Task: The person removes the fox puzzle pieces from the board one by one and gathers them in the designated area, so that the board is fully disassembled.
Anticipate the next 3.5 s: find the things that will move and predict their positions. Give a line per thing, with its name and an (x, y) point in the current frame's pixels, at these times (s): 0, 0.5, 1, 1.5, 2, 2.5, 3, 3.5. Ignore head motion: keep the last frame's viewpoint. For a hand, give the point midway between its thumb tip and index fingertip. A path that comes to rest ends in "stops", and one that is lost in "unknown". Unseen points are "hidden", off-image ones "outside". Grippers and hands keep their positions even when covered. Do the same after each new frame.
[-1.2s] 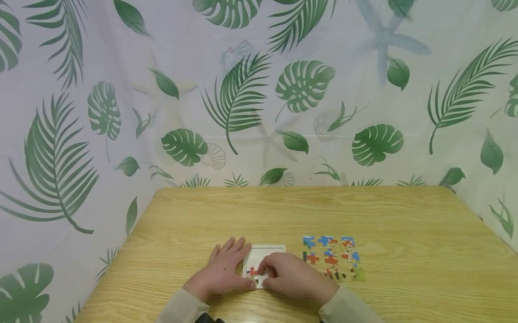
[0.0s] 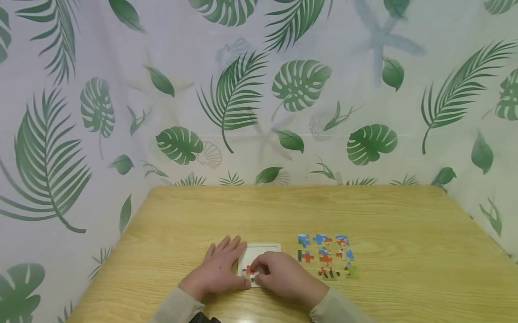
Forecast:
orange and green jigsaw piece: (248, 275) (247, 274) (247, 272) (256, 271) (298, 267) (308, 272) stops
right hand: (262, 265) (260, 266) (257, 261) (265, 253) (302, 251) (312, 255) stops

